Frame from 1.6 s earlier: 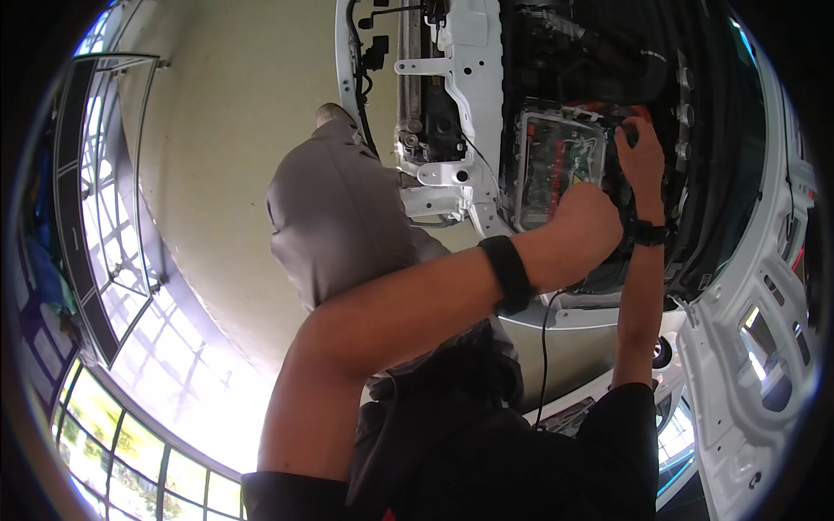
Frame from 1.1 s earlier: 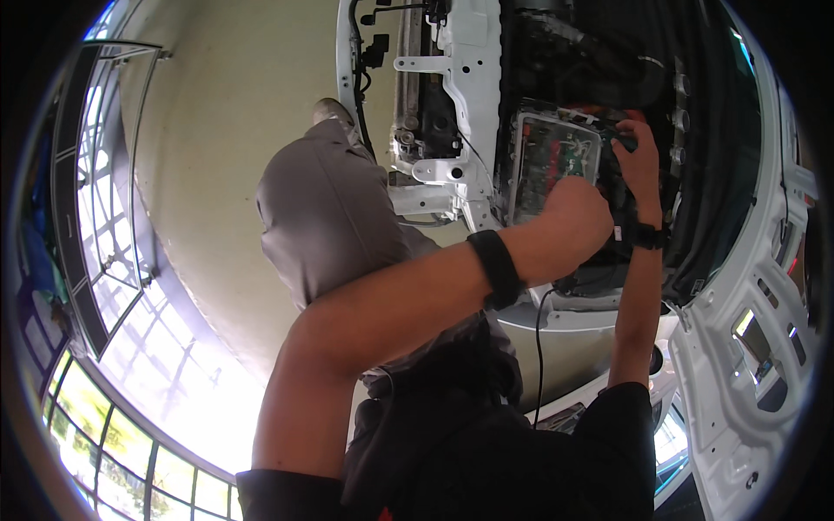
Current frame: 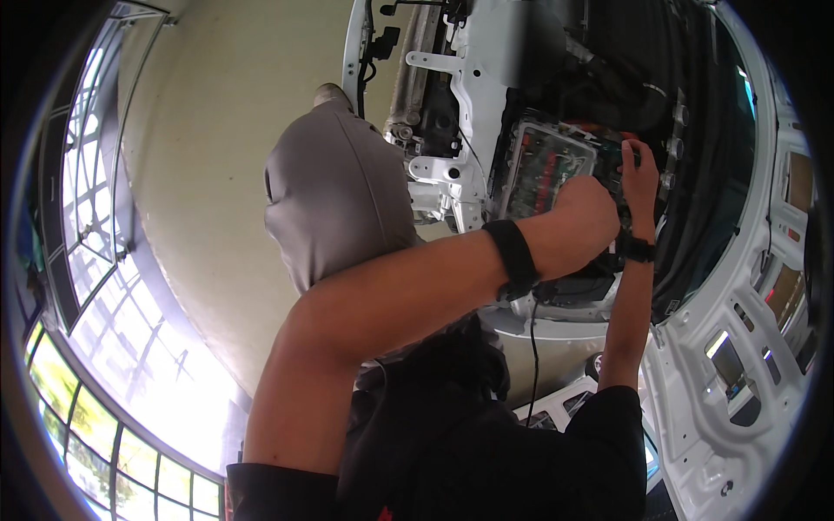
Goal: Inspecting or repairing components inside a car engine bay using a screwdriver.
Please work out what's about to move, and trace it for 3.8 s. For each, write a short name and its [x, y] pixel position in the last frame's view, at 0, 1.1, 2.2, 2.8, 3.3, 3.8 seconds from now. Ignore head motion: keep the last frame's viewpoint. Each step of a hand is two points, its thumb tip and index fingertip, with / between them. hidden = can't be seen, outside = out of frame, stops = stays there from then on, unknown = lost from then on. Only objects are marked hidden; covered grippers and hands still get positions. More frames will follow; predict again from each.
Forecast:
green-handled screwdriver: [609, 147] [600, 169] [593, 248] [617, 178] [614, 179] [608, 179]
left hand: [573, 237]/[581, 229] [547, 231]/[546, 230] [584, 162]/[580, 179] [586, 141]/[585, 156] [594, 145]/[594, 166] [602, 154]/[601, 171]
right hand: [628, 145]/[630, 140] [618, 175]/[620, 173] [613, 287]/[621, 281] [631, 191]/[635, 189] [629, 180]/[633, 177] [607, 178]/[612, 171]

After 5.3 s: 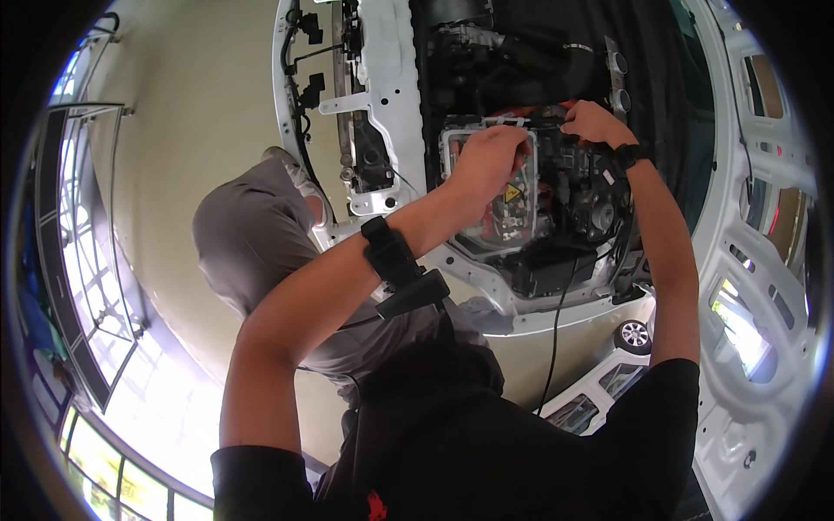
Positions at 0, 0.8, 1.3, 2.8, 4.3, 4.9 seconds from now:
green-handled screwdriver: [560, 126] [555, 127] [557, 117] [559, 108] [550, 113] [566, 141]
left hand: [522, 132]/[526, 152] [505, 149]/[510, 170] [517, 149]/[519, 176] [516, 172]/[516, 195] [544, 170]/[538, 191] [539, 172]/[536, 193]
right hand: [566, 126]/[574, 128] [566, 131]/[569, 121] [561, 121]/[580, 124] [560, 88]/[567, 96] [563, 107]/[571, 114] [573, 135]/[588, 149]

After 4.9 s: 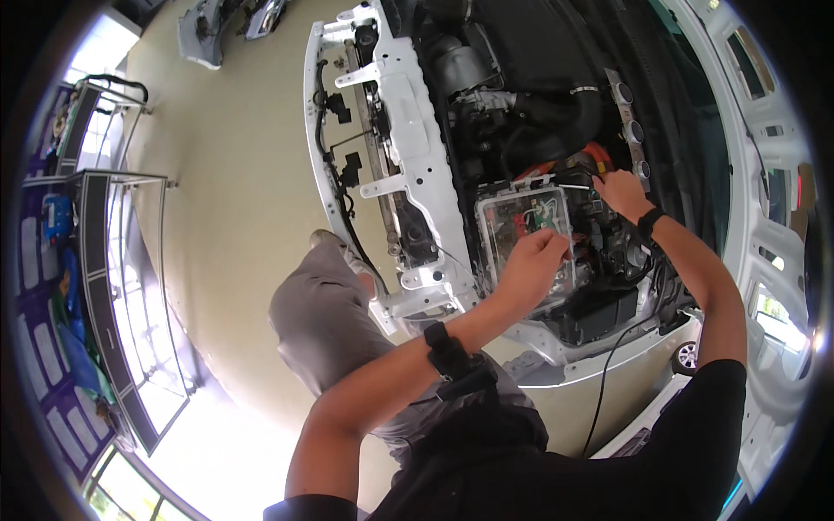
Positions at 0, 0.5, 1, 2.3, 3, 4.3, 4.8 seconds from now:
left hand: [567, 233]/[567, 253] [549, 243]/[549, 258] [588, 255]/[583, 273] [570, 209]/[571, 237] [570, 214]/[569, 239] [583, 213]/[579, 236] [584, 211]/[580, 233]
right hand: [597, 180]/[613, 190] [588, 188]/[603, 195] [589, 156]/[593, 163] [592, 166]/[599, 169] [591, 159]/[590, 164] [589, 161]/[599, 164] [592, 183]/[601, 176]

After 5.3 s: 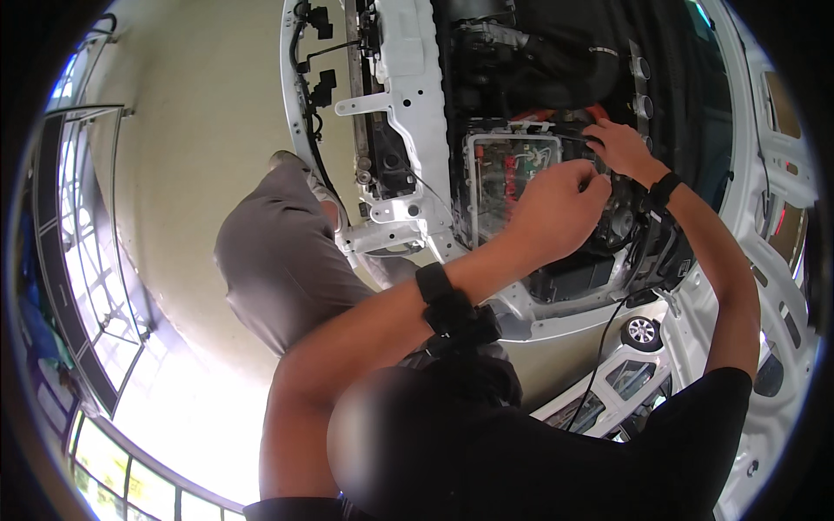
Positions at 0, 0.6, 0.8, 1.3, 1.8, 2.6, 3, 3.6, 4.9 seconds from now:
green-handled screwdriver: [585, 139] [578, 123] [575, 125] [587, 123] [589, 134] [590, 136] [591, 144] [593, 139] [585, 123]
right hand: [596, 140]/[593, 130] [587, 115]/[578, 101] [585, 124]/[578, 111] [594, 111]/[596, 110] [595, 134]/[598, 127] [596, 140]/[599, 132] [593, 133]/[603, 141] [598, 140]/[605, 132] [592, 113]/[596, 109]

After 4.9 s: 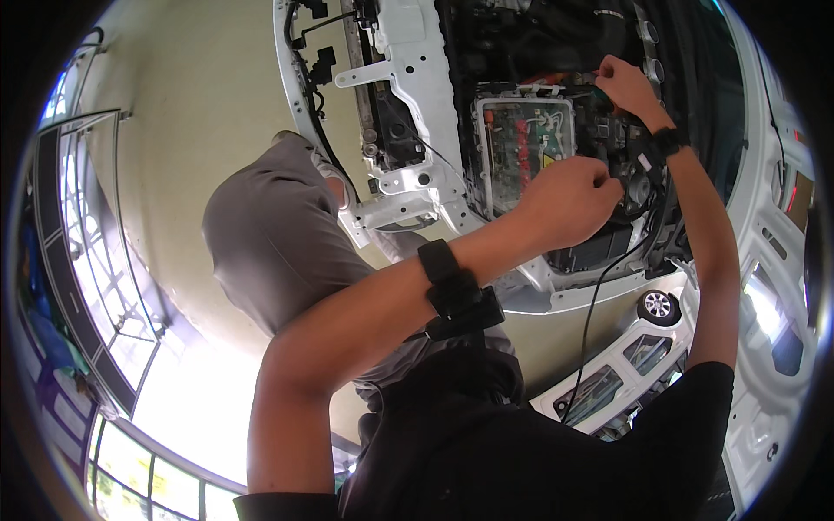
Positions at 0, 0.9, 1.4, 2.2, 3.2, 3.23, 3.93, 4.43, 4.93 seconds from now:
green-handled screwdriver: [597, 89] [600, 97] [602, 96] [601, 108] [610, 102] [609, 102] [602, 103] stops
left hand: [615, 185]/[599, 201] [624, 190]/[607, 204] [628, 191]/[609, 202] [630, 193]/[612, 204] [624, 218]/[606, 224] [624, 219]/[606, 224] [627, 214]/[611, 222] [631, 224]/[616, 228] [629, 232]/[614, 234]
right hand: [603, 78]/[607, 74] [605, 91]/[602, 78] [609, 99]/[607, 88] [609, 110]/[608, 100] [618, 89]/[621, 78] [619, 88]/[622, 80] [615, 99]/[608, 92] [605, 105]/[613, 95] [603, 99]/[621, 101]

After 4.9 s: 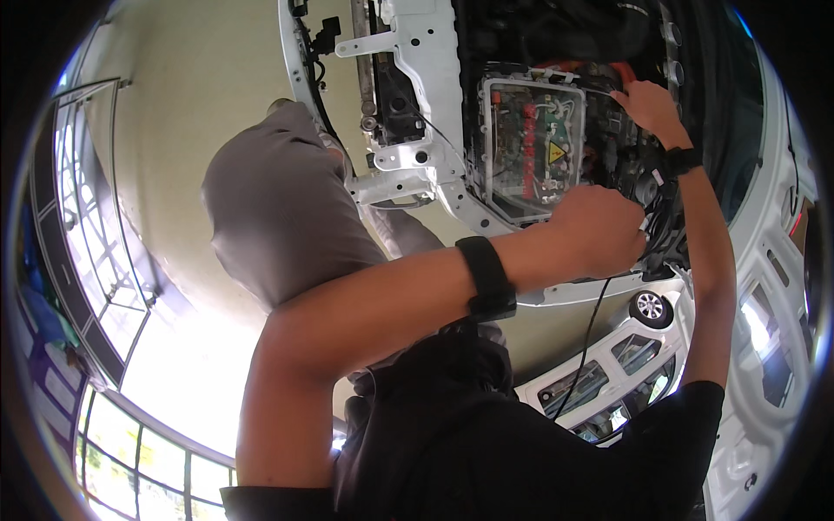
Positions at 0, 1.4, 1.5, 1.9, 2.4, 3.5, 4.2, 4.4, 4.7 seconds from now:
green-handled screwdriver: [612, 95] hidden hidden hidden [618, 130] [618, 100] [618, 95] stops
left hand: [634, 233]/[618, 233] [614, 227]/[596, 224] [610, 229]/[592, 226] [591, 249]/[575, 243] [605, 267]/[592, 259] [614, 252]/[598, 244] [615, 246]/[596, 239] [615, 246]/[597, 237] [618, 243]/[602, 235]
right hand: [618, 92]/[636, 97] [480, 267]/[478, 244] [469, 281]/[466, 255] [521, 245]/[522, 229] [639, 135]/[647, 133] [636, 98]/[636, 91] [635, 96]/[640, 75] stops

